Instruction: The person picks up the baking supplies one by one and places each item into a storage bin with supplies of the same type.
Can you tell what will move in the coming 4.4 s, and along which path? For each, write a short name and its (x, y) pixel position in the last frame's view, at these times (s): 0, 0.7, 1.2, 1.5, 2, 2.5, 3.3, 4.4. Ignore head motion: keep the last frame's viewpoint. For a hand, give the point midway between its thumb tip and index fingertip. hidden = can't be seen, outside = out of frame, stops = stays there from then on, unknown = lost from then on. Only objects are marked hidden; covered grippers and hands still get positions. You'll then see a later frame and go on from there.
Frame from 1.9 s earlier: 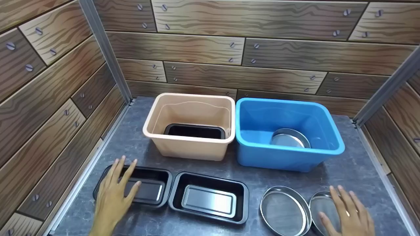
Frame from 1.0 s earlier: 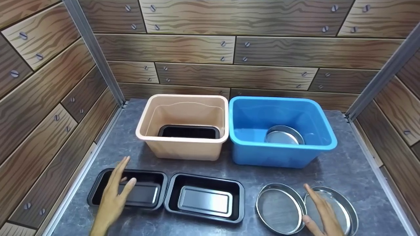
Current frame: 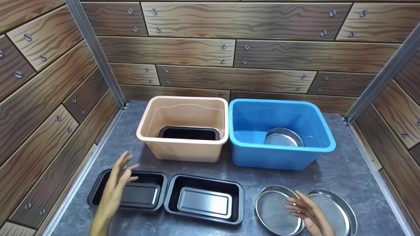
left hand: (137, 162) (139, 157) (140, 152) (140, 149) (141, 145) (143, 142) (147, 139) (150, 135)
right hand: (304, 202) (292, 206) (283, 209) (275, 212) (268, 213) (260, 215) (254, 211) (248, 211)

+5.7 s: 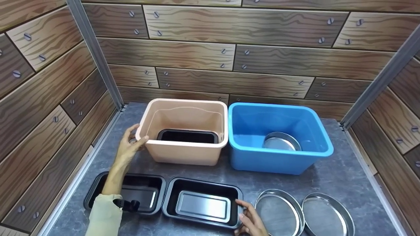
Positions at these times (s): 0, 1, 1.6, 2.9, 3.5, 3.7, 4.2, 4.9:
black rectangular loaf pan: (203, 203) (203, 202) (203, 203) (207, 205) (210, 205) (210, 205) (211, 204) (213, 202)
right hand: (242, 207) (240, 206) (241, 207) (246, 205) (248, 205) (249, 205) (251, 204) (254, 201)

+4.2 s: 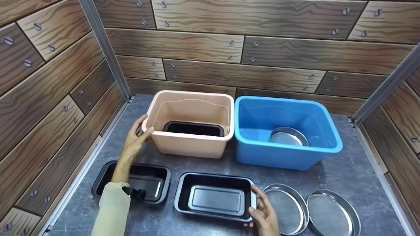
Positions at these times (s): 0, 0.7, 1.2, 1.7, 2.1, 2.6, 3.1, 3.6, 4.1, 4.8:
black rectangular loaf pan: (215, 197) (217, 194) (218, 190) (219, 185) (223, 182) (227, 175) (230, 166) (228, 161) (230, 158) (229, 153)
right hand: (255, 197) (258, 195) (260, 192) (263, 189) (270, 187) (275, 183) (278, 177) (276, 173) (276, 171) (275, 166)

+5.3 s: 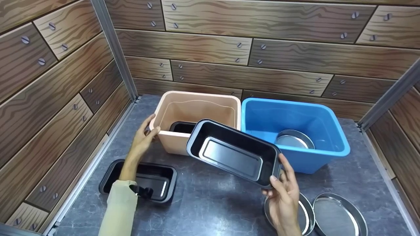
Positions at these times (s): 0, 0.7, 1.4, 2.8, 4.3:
black rectangular loaf pan: (234, 154) (231, 148) (228, 140) (218, 118) (211, 119)
right hand: (280, 167) (277, 160) (273, 150) (259, 124) (246, 119)

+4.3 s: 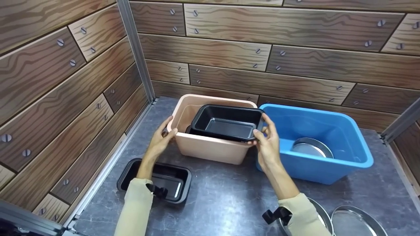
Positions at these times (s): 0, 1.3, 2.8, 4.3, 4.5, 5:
black rectangular loaf pan: (227, 123) (223, 129) (213, 134) stops
right hand: (263, 125) (255, 127) (250, 130) (220, 157) (216, 163) (204, 175)

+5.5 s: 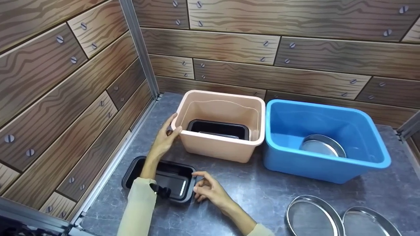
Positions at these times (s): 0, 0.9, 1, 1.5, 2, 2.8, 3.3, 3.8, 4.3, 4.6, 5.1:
black rectangular loaf pan: (159, 179) (160, 179) (160, 179) (163, 179) (165, 178) (175, 177) (184, 175) (192, 173) (195, 170) (199, 167) (204, 164)
right hand: (200, 182) (193, 187) (193, 186) (195, 183) (198, 180) (206, 177) (216, 173) (222, 171) (229, 170) (234, 168) (243, 164)

